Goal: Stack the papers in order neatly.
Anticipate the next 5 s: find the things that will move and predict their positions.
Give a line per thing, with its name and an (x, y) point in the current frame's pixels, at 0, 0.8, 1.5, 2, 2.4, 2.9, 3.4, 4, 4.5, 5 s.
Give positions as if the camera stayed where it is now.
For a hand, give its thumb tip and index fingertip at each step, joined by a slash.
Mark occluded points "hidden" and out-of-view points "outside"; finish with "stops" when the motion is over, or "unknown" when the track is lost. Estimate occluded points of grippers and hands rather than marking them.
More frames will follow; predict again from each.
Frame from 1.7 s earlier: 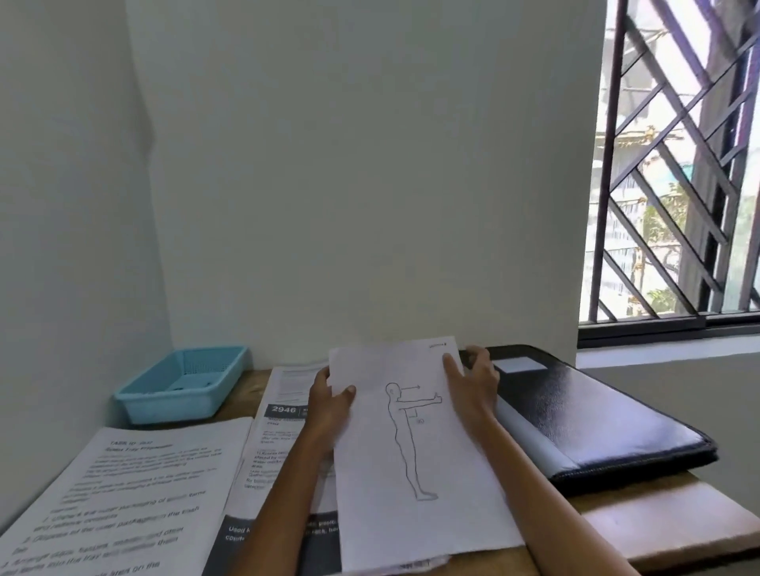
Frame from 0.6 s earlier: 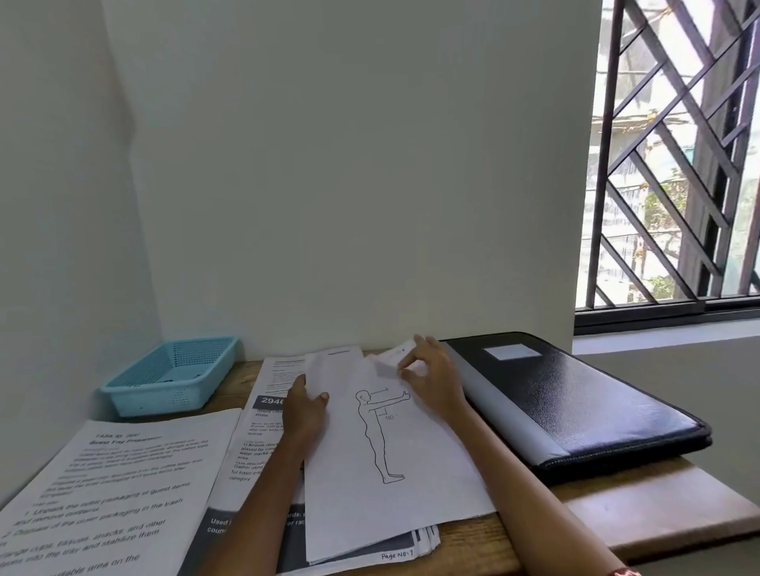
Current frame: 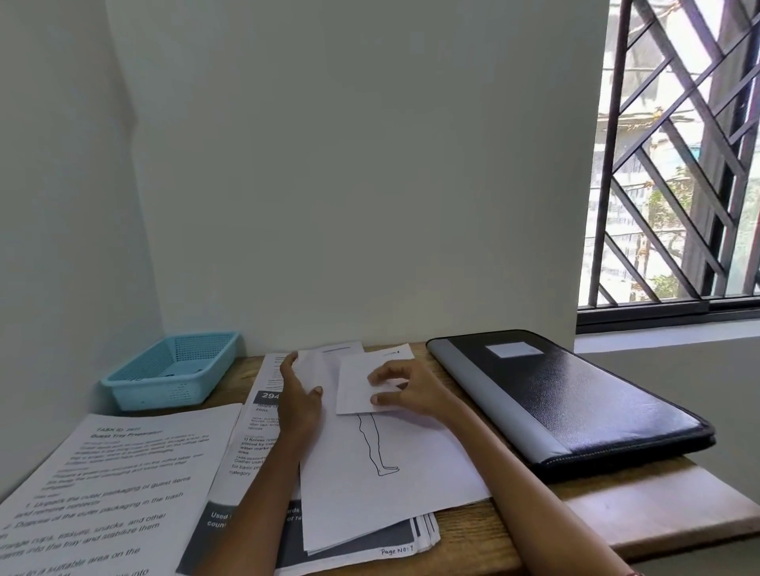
stack of figure drawing sheets: (380, 444) (369, 430) (366, 416) (361, 439) (353, 435) (369, 457) (369, 455) (368, 462) (367, 452) (369, 454)
left hand: (317, 388)/(295, 352) (308, 381)/(293, 358) (290, 381)/(303, 374) (292, 387)/(302, 373) (274, 389)/(283, 399) (347, 386)/(296, 348) (347, 387)/(309, 341) (342, 375)/(332, 380) (344, 380)/(334, 367) (337, 391)/(332, 372)
right hand: (368, 402)/(369, 383) (417, 377)/(419, 365) (417, 353)/(422, 359) (413, 390)/(426, 378) (414, 389)/(422, 386) (374, 399)/(374, 398) (396, 384)/(406, 372) (376, 421)/(370, 405) (388, 382)/(396, 377) (413, 397)/(420, 388)

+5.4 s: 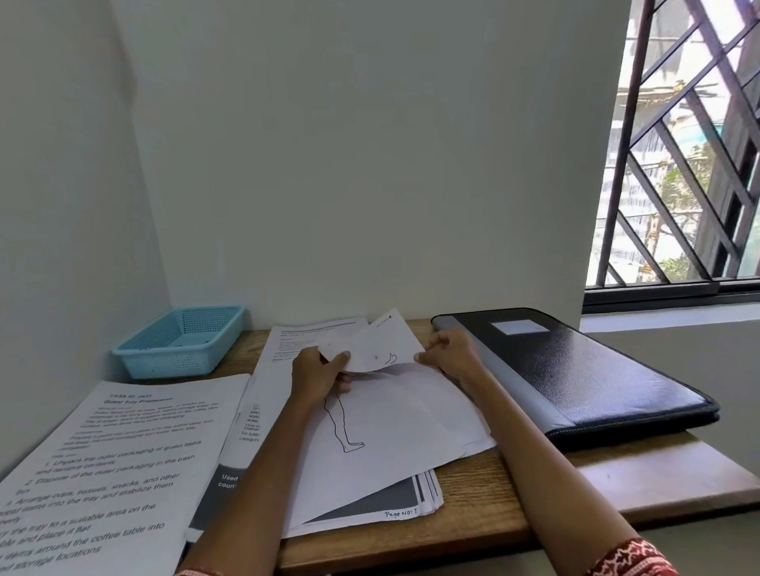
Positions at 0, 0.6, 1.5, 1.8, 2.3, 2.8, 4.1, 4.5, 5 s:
stack of figure drawing sheets: (378, 422) (372, 422) (366, 418) (367, 421) (356, 412) (354, 407) (355, 417) (354, 408) (357, 398)
left hand: (345, 355)/(342, 360) (343, 338)/(331, 333) (295, 366)/(268, 352) (302, 378)/(262, 363) (281, 362)/(264, 360) (276, 359)/(264, 360) (273, 370)/(261, 358) (281, 359)/(276, 344) (285, 352)/(280, 341)
right hand: (413, 359)/(425, 353) (415, 354)/(419, 347) (434, 360)/(422, 351) (445, 356)/(432, 346) (454, 351)/(441, 340) (451, 355)/(439, 344) (419, 371)/(429, 366) (428, 340)/(435, 334) (416, 368)/(412, 354)

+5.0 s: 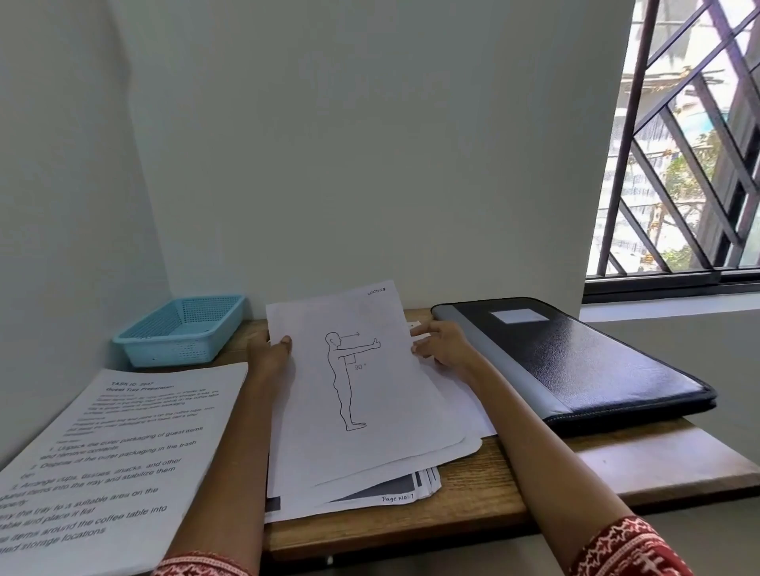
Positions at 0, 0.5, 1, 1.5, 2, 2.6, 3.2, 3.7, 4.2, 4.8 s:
stack of figure drawing sheets: (356, 386) (346, 388) (358, 393) (358, 401) (357, 403) (351, 393) (369, 389) (410, 275) (440, 284) (470, 266)
single figure drawing sheet: hidden (415, 355) (457, 252) (428, 278) (412, 368) (422, 347) hidden hidden hidden hidden
left hand: (284, 340)/(280, 329) (261, 348)/(248, 337) (279, 352)/(267, 349) (280, 355)/(271, 349) (283, 362)/(270, 353) (278, 362)/(267, 360) (302, 341)/(286, 349) (374, 252)/(355, 251) (397, 295)/(382, 297) (436, 298)/(413, 306)
right hand: (415, 356)/(411, 342) (440, 329)/(429, 323) (541, 240)/(535, 224) (509, 258)/(501, 241) (424, 326)/(419, 329) (429, 334)/(428, 329) (400, 313)/(397, 330) (441, 246)/(450, 240) (472, 276)/(472, 283) (533, 277)/(556, 257)

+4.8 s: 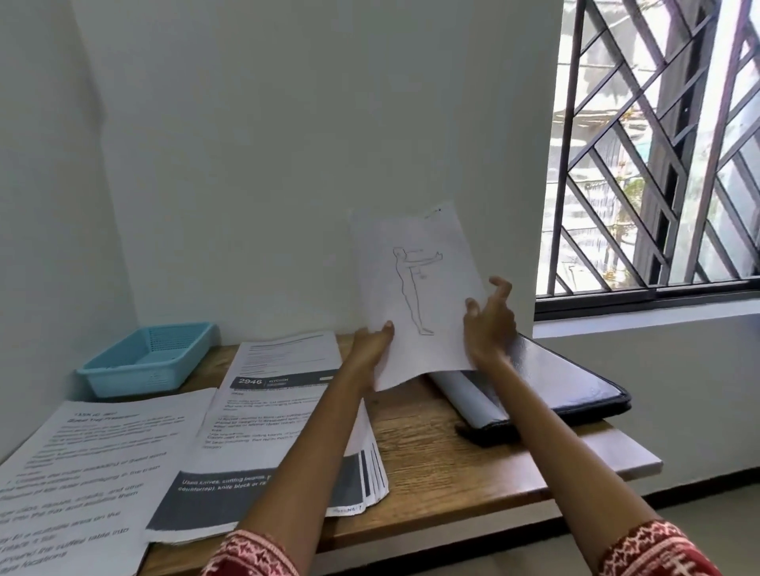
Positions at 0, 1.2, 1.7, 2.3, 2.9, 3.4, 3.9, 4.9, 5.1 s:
stack of figure drawing sheets: (416, 292) (457, 351) stops
printed sheet headed 2946: (271, 439) (271, 439) (261, 422) (264, 408) (278, 372) (234, 317) (292, 360) stops
printed stack headed 2701: (375, 473) (375, 473) (387, 472) (401, 457) (308, 384) (300, 322) (314, 372) (250, 374) (243, 370)
left hand: (391, 320)/(373, 328) (364, 342)/(360, 338) (243, 385)/(228, 378) (267, 359)/(270, 357) (275, 339)/(277, 341) (269, 271)/(279, 282) (282, 343)/(285, 354) (270, 355)/(274, 363) (263, 356)/(271, 361)
right hand: (475, 299)/(494, 282) (432, 317)/(433, 298) (334, 375)/(354, 353) (356, 345)/(359, 336) (346, 335)/(347, 328) (350, 288)/(350, 280) (347, 351)/(349, 341) (367, 351)/(365, 343) (376, 348)/(364, 343)

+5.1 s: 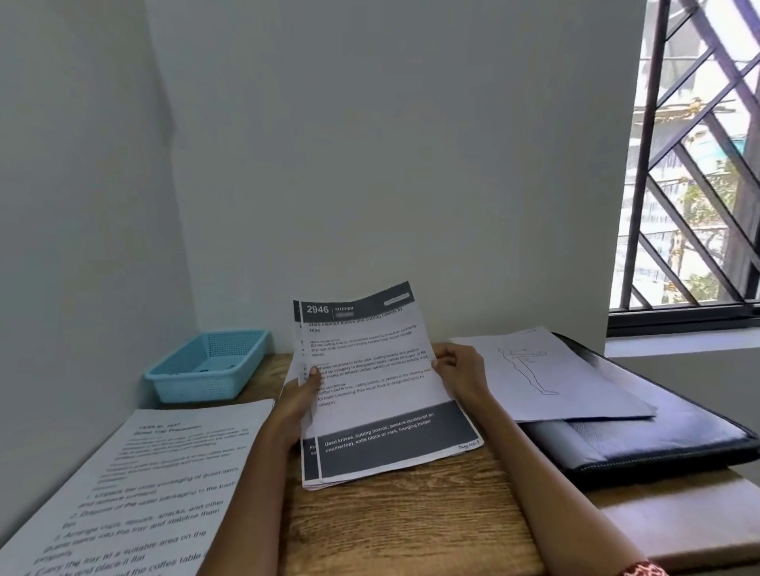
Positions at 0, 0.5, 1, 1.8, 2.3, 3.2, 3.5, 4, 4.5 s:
printed sheet headed 2946: (375, 382) (372, 383) (391, 410) (453, 466) stops
printed stack headed 2701: (304, 386) (296, 386) (267, 329) (319, 365) (336, 368) (364, 418) (350, 439) (350, 450) (345, 453)
left hand: (320, 370)/(327, 375) (310, 359)/(320, 362) (226, 325)/(233, 331) (260, 348)/(271, 350) (278, 352)/(285, 353) (297, 403)/(274, 395) (329, 353)/(312, 365) (348, 417)/(358, 408) (351, 423)/(358, 416)
right hand: (438, 365)/(425, 359) (420, 368)/(421, 360) (445, 386)/(438, 384) (417, 333)/(404, 352) (404, 353)/(407, 351) (416, 376)/(412, 377) (375, 357)/(361, 370) (406, 412)/(419, 401) (415, 412)/(415, 403)

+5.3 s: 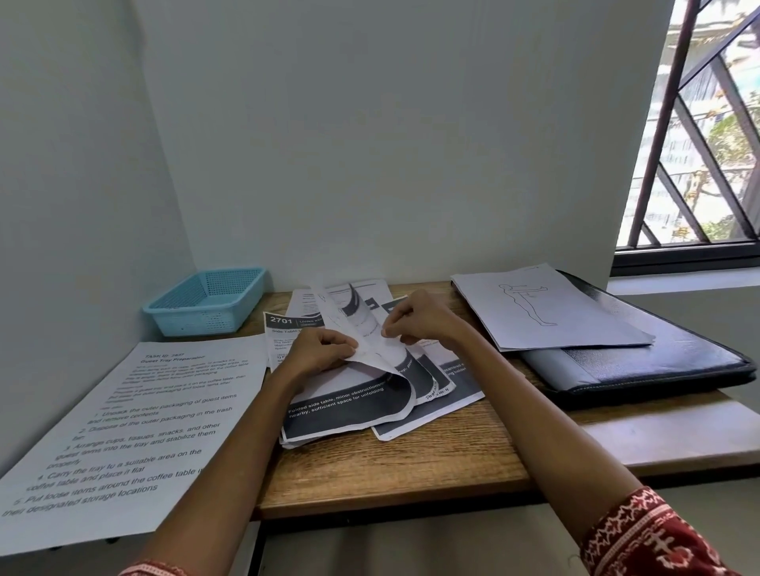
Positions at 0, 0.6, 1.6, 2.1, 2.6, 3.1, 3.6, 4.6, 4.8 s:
printed stack headed 2701: (344, 380) (346, 383) (347, 378) (345, 379) (343, 378) (347, 374) (329, 360) (328, 371) (322, 365)
printed sheet headed 1670: hidden hidden hidden hidden (386, 337) (384, 325) (413, 279) (403, 273) (377, 304)
left hand: (352, 350)/(358, 344) (361, 334)/(362, 343) (357, 340)/(348, 351) (349, 315)/(350, 338) (351, 337)/(345, 347) (341, 330)/(324, 343) (318, 276)/(305, 286) (336, 287)/(338, 310) (332, 264)/(338, 301)
right hand: (386, 333)/(388, 330) (364, 332)/(361, 326) (395, 332)/(401, 322) (364, 312)/(361, 328) (396, 346)/(408, 337) (412, 326)/(412, 323) (484, 223)/(467, 227) (476, 229)/(462, 230) (415, 279)/(407, 282)

